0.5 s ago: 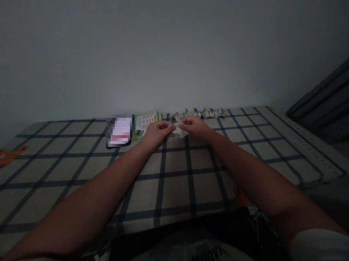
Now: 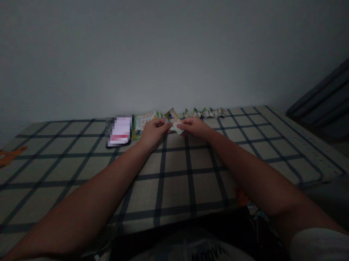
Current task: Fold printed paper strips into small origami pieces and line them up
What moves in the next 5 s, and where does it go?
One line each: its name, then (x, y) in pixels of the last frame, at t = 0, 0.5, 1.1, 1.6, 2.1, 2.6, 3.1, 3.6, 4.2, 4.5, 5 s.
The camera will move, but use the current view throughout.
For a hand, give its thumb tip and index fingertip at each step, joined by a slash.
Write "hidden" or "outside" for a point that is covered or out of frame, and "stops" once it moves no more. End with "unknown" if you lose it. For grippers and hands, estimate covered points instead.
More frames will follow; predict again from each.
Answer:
folded printed paper: (174, 123) (174, 122) (179, 127) (179, 130) (181, 134) (176, 123) (174, 130) stops
left hand: (175, 124)/(170, 126) (173, 122)/(167, 124) (176, 128)/(172, 129) (179, 131)/(176, 132) (179, 135)/(178, 136) (175, 125)/(173, 121) (170, 118)/(176, 126) (174, 124)/(175, 126) (177, 128)/(178, 130) stops
right hand: (176, 126)/(179, 130) (176, 127)/(180, 132) (177, 126)/(182, 131) (177, 127)/(184, 129) (178, 123)/(187, 129) (178, 124)/(179, 124) (180, 129)/(175, 127) (178, 131)/(173, 127) (178, 135)/(175, 131) (181, 130)/(178, 127) (180, 128)/(178, 129)

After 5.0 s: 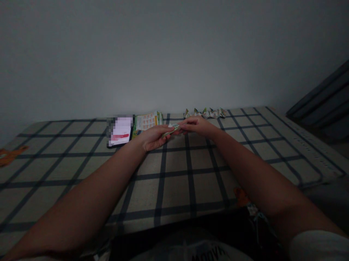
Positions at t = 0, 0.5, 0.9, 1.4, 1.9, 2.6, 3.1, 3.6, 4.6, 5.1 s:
folded printed paper: (173, 129) (174, 129) (174, 127) (174, 130) (172, 126) (174, 125) (174, 126) (173, 128) (169, 124) (169, 122)
left hand: (174, 129)/(178, 128) (179, 128)/(179, 131) (180, 130)/(169, 136) (180, 131)/(171, 137) (178, 126)/(175, 126) (177, 125)/(173, 130) (177, 126)/(175, 129) (177, 125)/(174, 130) (168, 117)/(168, 124) (174, 122)/(172, 124)
right hand: (180, 128)/(178, 129) (180, 126)/(180, 128) (180, 127)/(183, 131) (179, 126)/(177, 117) (177, 121)/(179, 124) (176, 128)/(179, 129) (177, 127)/(180, 130) (175, 130)/(180, 132) (174, 128)/(174, 129) (176, 128)/(176, 128)

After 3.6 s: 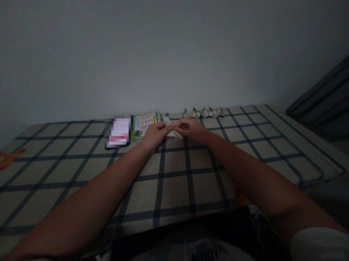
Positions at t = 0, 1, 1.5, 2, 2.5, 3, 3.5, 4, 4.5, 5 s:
folded printed paper: (172, 128) (168, 125) (167, 122) (167, 125) (166, 125) (170, 123) (170, 126) (171, 126) (176, 124) (174, 126)
left hand: (176, 125)/(173, 130) (166, 117)/(166, 124) (172, 122)/(170, 124) (167, 117)/(166, 122) (162, 114)/(162, 119) (146, 108)/(150, 114) (171, 119)/(170, 126) (171, 119)/(175, 124) (173, 124)/(172, 124) (173, 128)/(172, 119)
right hand: (174, 130)/(179, 132) (173, 128)/(173, 129) (175, 128)/(175, 128) (173, 130)/(173, 130) (174, 130)/(172, 129) (176, 128)/(177, 127) (174, 127)/(177, 132) (174, 129)/(174, 127) (177, 125)/(181, 126) (176, 126)/(180, 126)

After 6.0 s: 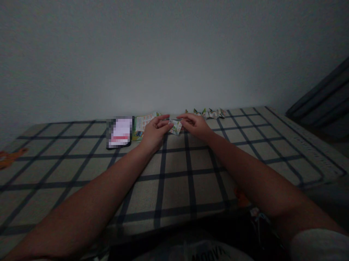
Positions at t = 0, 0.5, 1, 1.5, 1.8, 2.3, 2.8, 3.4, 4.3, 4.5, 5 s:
left hand: (175, 125)/(170, 117) (174, 123)/(173, 122) (177, 125)/(175, 125) (177, 126)/(175, 125) (171, 119)/(173, 119) (175, 125)/(171, 115) (176, 128)/(171, 122) (174, 126)/(174, 127) (177, 127)/(176, 126) (176, 127)/(174, 122) (174, 127)/(173, 124)
right hand: (180, 123)/(175, 120) (176, 126)/(177, 129) (176, 125)/(178, 129) (177, 126)/(178, 127) (181, 123)/(177, 123) (181, 120)/(179, 117) (177, 125)/(179, 125) (176, 125)/(181, 126) (179, 126)/(181, 125) (179, 125)/(179, 124) (179, 125)/(175, 125)

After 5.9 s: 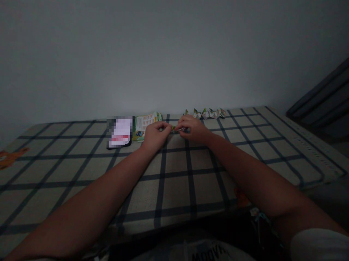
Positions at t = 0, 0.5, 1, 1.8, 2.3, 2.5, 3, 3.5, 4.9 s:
left hand: (170, 127)/(172, 130) (171, 126)/(171, 130) (175, 125)/(175, 125) (176, 126)/(176, 121) (176, 126)/(175, 123) (177, 127)/(176, 125) (177, 128)/(178, 127) (177, 127)/(178, 124) (175, 127)/(173, 130)
right hand: (180, 131)/(175, 132) (179, 132)/(173, 132) (177, 128)/(176, 126) (177, 125)/(178, 119) (178, 125)/(176, 123) (178, 127)/(175, 125) (178, 129)/(175, 127) (178, 126)/(178, 123) (177, 126)/(179, 130)

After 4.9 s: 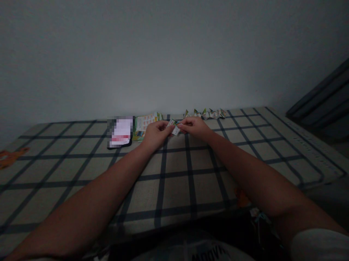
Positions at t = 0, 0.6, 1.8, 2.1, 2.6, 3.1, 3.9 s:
left hand: (175, 127)/(173, 130) (172, 123)/(172, 127) (176, 125)/(176, 127) (174, 126)/(174, 131) (175, 123)/(175, 123) (174, 122)/(174, 119) (174, 123)/(174, 126)
right hand: (177, 126)/(179, 130) (178, 126)/(181, 132) (176, 127)/(178, 128) (178, 125)/(179, 126) (179, 123)/(178, 121) (181, 122)/(179, 118) (179, 130)/(174, 127)

